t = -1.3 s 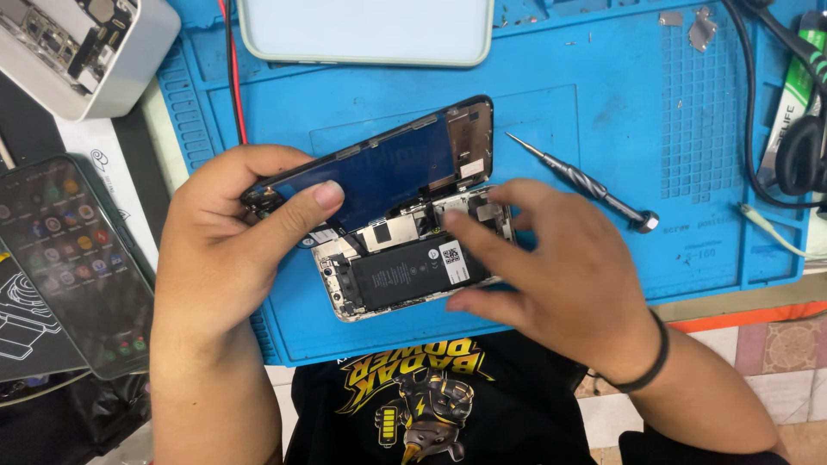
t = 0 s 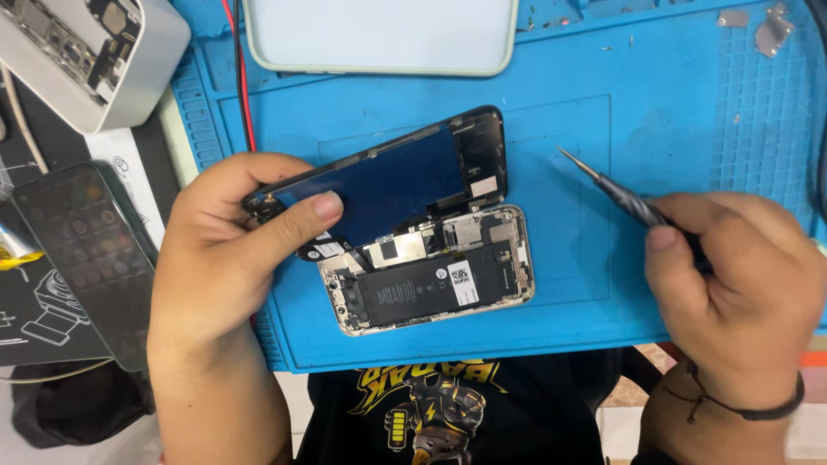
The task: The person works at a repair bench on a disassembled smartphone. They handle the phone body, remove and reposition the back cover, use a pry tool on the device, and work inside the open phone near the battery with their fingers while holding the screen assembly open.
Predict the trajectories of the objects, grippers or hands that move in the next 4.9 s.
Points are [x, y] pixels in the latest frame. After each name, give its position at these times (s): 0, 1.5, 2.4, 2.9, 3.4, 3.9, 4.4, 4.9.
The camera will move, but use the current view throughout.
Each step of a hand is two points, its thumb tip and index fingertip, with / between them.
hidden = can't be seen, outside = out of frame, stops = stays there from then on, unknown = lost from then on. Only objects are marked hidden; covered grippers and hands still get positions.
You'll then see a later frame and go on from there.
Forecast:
smartphone screen assembly with blue backing: [385, 178] [350, 180] [333, 168] [373, 170] [383, 173] [387, 174] [390, 172] [366, 179]
gray precision screwdriver: [633, 204] [588, 206] [546, 218] [587, 220] [712, 222] [715, 237] stops
left hand: [327, 210]/[318, 184] [298, 203]/[297, 177] [287, 189]/[275, 169] [322, 197]/[311, 169] [330, 199]/[323, 172] [338, 199]/[331, 172] [342, 197]/[335, 175] [317, 197]/[312, 176]
right hand: [654, 226]/[665, 222] [629, 244]/[658, 220] unknown

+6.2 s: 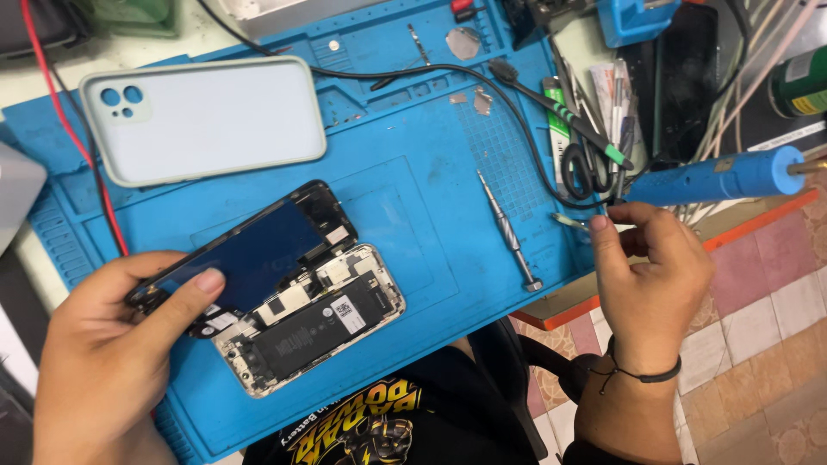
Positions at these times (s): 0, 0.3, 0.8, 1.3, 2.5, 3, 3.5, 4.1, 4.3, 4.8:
smartphone screen assembly with blue backing: [252, 256] [263, 248] [260, 252] [257, 271] [272, 278] [279, 273] [292, 278] [301, 252] [305, 247] [309, 239]
left hand: [210, 282]/[201, 261] [221, 281]/[213, 263] [216, 284]/[205, 267] [198, 309]/[181, 288] [222, 323]/[204, 299] [228, 321]/[211, 302] [258, 310]/[249, 289] [277, 278]/[274, 257] [278, 272]/[278, 252] [281, 262]/[284, 244]
right hand: [602, 218]/[617, 221] [611, 217]/[623, 221] [385, 373]/[391, 301] [298, 396]/[314, 306] [320, 392]/[334, 329] [323, 382]/[339, 316] [404, 330]/[397, 282] outside outside outside

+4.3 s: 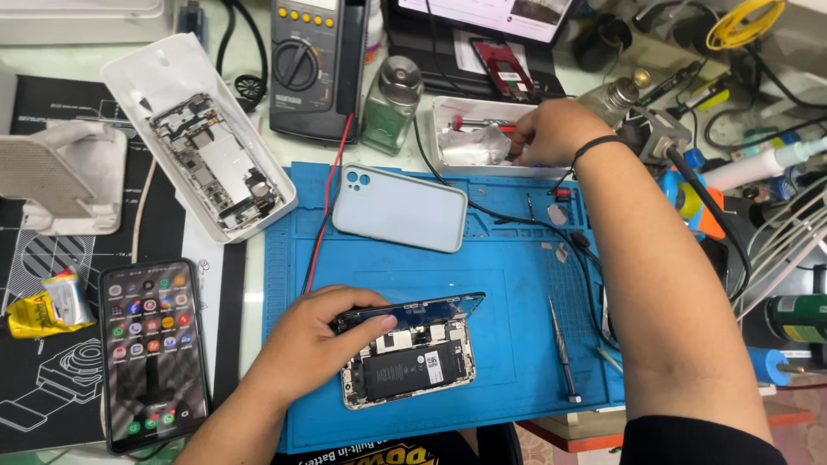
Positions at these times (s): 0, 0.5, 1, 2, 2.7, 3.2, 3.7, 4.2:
smartphone screen assembly with blue backing: [411, 313] [415, 308] [410, 309] [402, 307] [389, 307] stops
black pry tool: hidden hidden [708, 200] [482, 334] [458, 335] [448, 338] [446, 345] hidden
left hand: [388, 324]/[386, 309] [392, 318]/[390, 305] [388, 321]/[387, 309] [376, 316]/[374, 301] [358, 318]/[354, 300] [355, 318]/[351, 301] [358, 318]/[354, 301] [363, 317]/[356, 299]
right hand: [520, 167]/[515, 150] [536, 157]/[539, 141] [732, 175]/[723, 173] [498, 344]/[511, 337] [474, 343]/[497, 340] [473, 347]/[500, 353] [471, 355]/[494, 355] [465, 368]/[474, 359]

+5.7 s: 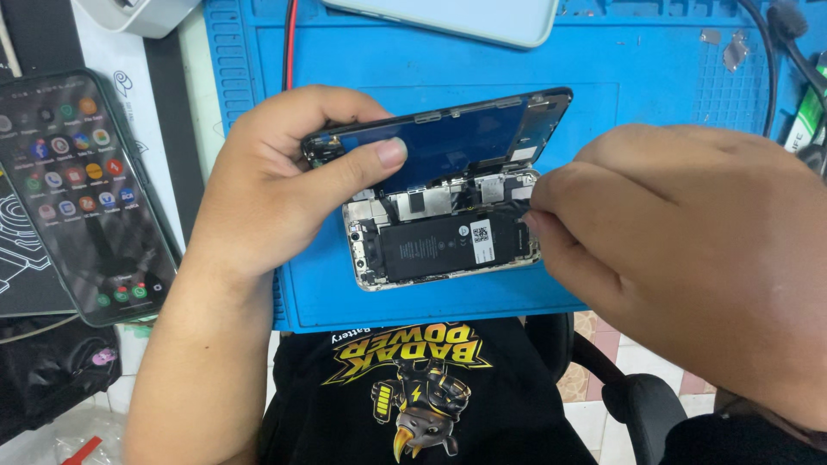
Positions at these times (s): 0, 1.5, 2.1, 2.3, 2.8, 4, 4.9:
black pry tool: [517, 209] [506, 208] [507, 209] [510, 208] [510, 209] [499, 207] [511, 204]
right hand: [538, 228]/[555, 207] [547, 253]/[546, 223] [548, 258]/[542, 217] [543, 251]/[543, 214] [533, 242]/[545, 215] [531, 251]/[535, 214] [532, 229]/[558, 213]

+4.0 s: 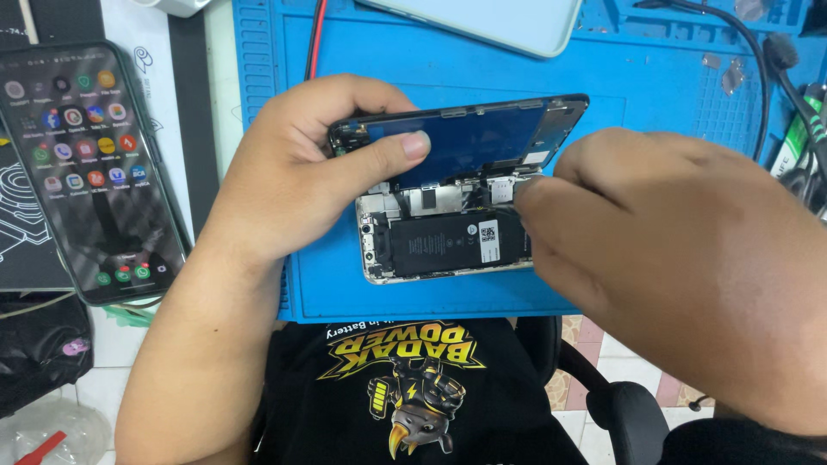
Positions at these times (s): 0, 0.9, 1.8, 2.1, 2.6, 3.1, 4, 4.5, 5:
right hand: [536, 252]/[543, 217] [539, 231]/[566, 217] [542, 233]/[573, 222] [539, 242]/[563, 227] [551, 262]/[547, 240] [551, 239]/[558, 225] [552, 244]/[534, 181] [538, 250]/[539, 183] [552, 237]/[537, 164]

